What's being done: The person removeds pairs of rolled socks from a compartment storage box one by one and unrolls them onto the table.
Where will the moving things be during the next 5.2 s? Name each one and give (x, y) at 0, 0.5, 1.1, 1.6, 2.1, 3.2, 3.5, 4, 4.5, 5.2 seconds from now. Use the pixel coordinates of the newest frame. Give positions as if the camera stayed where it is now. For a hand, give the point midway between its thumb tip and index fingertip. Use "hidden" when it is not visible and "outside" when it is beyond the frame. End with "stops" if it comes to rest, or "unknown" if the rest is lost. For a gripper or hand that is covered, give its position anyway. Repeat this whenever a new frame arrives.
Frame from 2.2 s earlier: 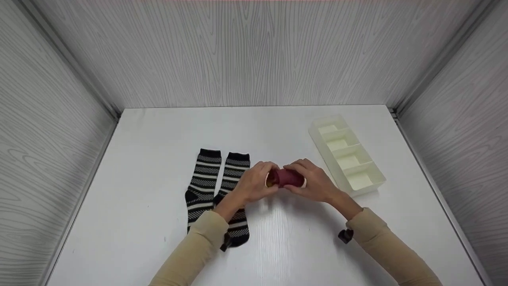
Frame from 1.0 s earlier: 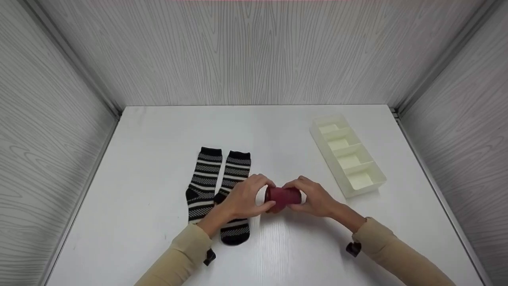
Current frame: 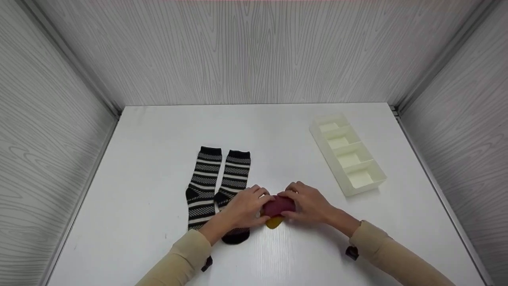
maroon sock with purple stripes and yellow toe: (279, 207) (278, 204) (275, 208) (274, 212) (273, 211) (271, 207) (272, 207) (268, 213) stops
maroon sock with purple stripes and yellow toe: (278, 207) (277, 205) (275, 209) (274, 212) (273, 211) (271, 208) (272, 208) (268, 213) stops
left hand: (269, 204) (269, 198) (265, 200) (264, 203) (264, 198) (260, 188) (260, 191) (260, 195) (260, 191) (261, 183)
right hand: (277, 201) (280, 200) (276, 203) (275, 200) (275, 199) (275, 194) (275, 189) (271, 193) stops

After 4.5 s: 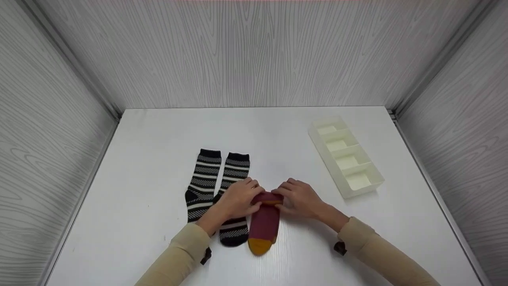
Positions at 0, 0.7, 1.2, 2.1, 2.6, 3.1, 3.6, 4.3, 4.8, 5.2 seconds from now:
left hand: (259, 193) (260, 185) (256, 182) (260, 190) (259, 183) (259, 180) (259, 183) (260, 183) (259, 178) (260, 176)
right hand: (271, 196) (269, 197) (269, 188) (272, 187) (273, 186) (273, 186) (272, 181) stops

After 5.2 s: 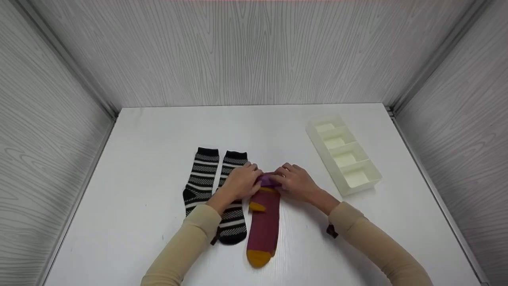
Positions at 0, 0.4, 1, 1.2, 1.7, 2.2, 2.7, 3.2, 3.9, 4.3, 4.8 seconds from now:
maroon sock with purple stripes and yellow toe: (267, 211) (266, 211) (266, 210) (267, 208) (267, 208) (268, 203) (268, 198) stops
maroon sock with purple stripes and yellow toe: (267, 212) (266, 212) (266, 210) (267, 209) (267, 209) (268, 204) (268, 198) (268, 197) hidden hidden hidden
left hand: (258, 174) (258, 175) (258, 165) (259, 163) (256, 163) (258, 185) (259, 186) (260, 187) (264, 225) (263, 239) (261, 236)
right hand: (270, 177) (269, 173) (272, 165) (272, 166) (271, 162) (268, 156) (265, 150) stops

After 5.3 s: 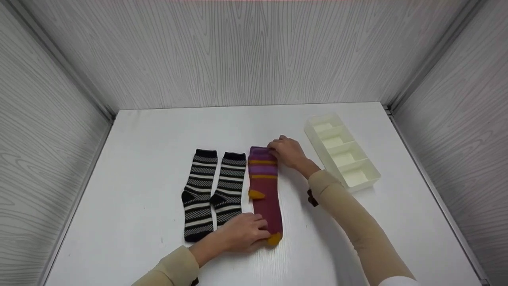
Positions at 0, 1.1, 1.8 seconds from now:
maroon sock with purple stripes and yellow toe: (266, 195) (289, 190) (293, 192)
left hand: (264, 236) (289, 231) (299, 233)
right hand: (266, 147) (291, 141) (290, 144)

